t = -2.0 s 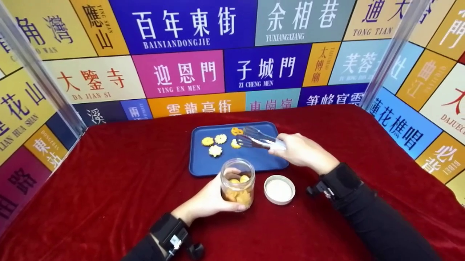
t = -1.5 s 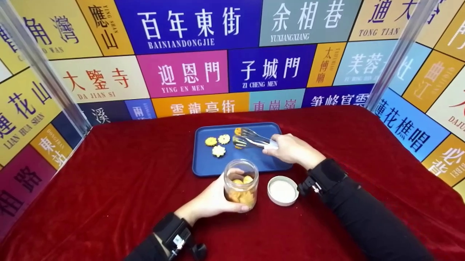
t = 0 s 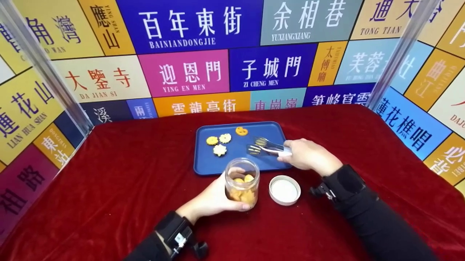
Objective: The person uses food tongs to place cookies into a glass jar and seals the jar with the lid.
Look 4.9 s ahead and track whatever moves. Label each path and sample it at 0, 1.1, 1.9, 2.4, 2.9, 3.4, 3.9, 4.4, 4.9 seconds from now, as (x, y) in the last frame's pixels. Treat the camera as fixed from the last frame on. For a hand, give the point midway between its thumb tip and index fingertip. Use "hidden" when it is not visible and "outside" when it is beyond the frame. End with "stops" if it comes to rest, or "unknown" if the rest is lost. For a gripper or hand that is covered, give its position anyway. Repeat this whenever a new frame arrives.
metal food tongs with white grips: (276, 149) (283, 143) (286, 133) (277, 149) (278, 158) (277, 161) (281, 160) stops
pale yellow cookie: (256, 149) (262, 142) (255, 127) (243, 146) (241, 153) (241, 156) (245, 153) stops
right hand: (286, 153) (295, 148) (297, 138) (291, 153) (292, 162) (293, 166) (295, 165) stops

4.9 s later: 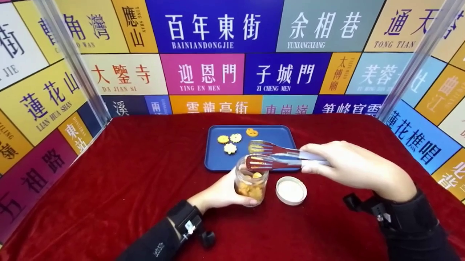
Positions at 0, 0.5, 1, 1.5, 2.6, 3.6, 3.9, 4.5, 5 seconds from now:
metal food tongs with white grips: (291, 157) (290, 158) (291, 153) (301, 135) (270, 133) (281, 136) (288, 142) (296, 152) (297, 155)
pale yellow cookie: (256, 150) (257, 150) (249, 180) hidden hidden hidden hidden hidden hidden
orange pretzel-shaped cookie: (251, 132) (251, 132) (251, 132) (251, 132) (251, 132) (263, 134) (271, 140) (277, 148) (277, 152)
right hand: (302, 161) (302, 162) (302, 157) (312, 141) (280, 137) (289, 136) (298, 145) (307, 158) (309, 162)

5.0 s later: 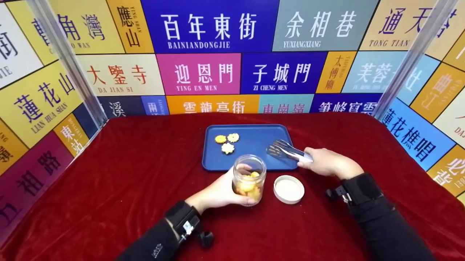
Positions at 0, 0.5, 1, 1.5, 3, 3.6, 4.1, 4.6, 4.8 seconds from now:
metal food tongs with white grips: (294, 154) (294, 152) (298, 141) (298, 135) (287, 156) (287, 155) (294, 141) (286, 154) (279, 155)
orange pretzel-shaped cookie: (274, 151) (273, 150) (272, 135) (267, 129) (249, 156) hidden hidden hidden hidden
right hand: (306, 160) (307, 157) (310, 147) (309, 141) (300, 163) (302, 163) (306, 147) (299, 159) (291, 161)

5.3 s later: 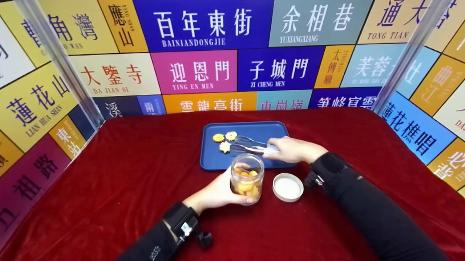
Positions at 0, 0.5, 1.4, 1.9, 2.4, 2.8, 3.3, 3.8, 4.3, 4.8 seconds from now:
metal food tongs with white grips: (256, 146) (246, 146) (250, 143) (266, 141) (279, 141) (284, 141) (283, 147) (280, 155) stops
cream flower-shaped cookie: (225, 146) (225, 146) (232, 143) (244, 139) (252, 136) (254, 135) (250, 143) (248, 155) (248, 156) (246, 167)
right hand: (271, 151) (258, 148) (262, 147) (278, 147) (290, 147) (297, 147) (298, 154) (297, 163) stops

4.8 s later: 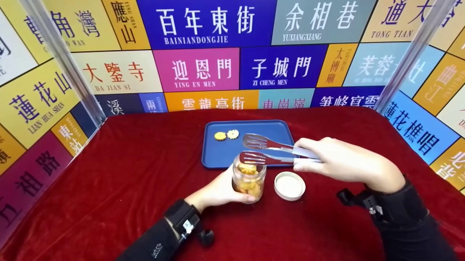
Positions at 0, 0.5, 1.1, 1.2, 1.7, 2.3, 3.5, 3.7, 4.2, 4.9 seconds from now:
metal food tongs with white grips: (283, 152) (286, 148) (292, 140) (292, 139) (281, 145) (263, 138) (250, 137) (251, 137) (263, 132) (279, 133)
round cream scalloped cookie: (232, 134) (232, 134) (232, 134) (232, 134) (232, 134) (232, 134) (234, 133) (235, 132) (243, 127) (257, 127)
right hand: (298, 160) (300, 156) (304, 147) (304, 147) (294, 151) (276, 143) (260, 142) (262, 142) (275, 137) (292, 141)

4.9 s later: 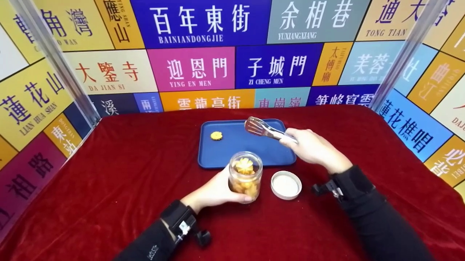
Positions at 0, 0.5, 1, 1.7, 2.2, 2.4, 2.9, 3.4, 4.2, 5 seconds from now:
metal food tongs with white grips: (275, 133) (281, 133) (282, 141) (281, 152) (281, 152) (281, 152) (282, 144) (293, 130) (265, 142) (238, 136)
round cream scalloped cookie: (253, 126) (252, 127) (249, 136) (249, 148) (250, 170) stops
right hand: (288, 140) (295, 139) (301, 148) (302, 158) (301, 157) (301, 157) (296, 150) (305, 138) (279, 147) (251, 140)

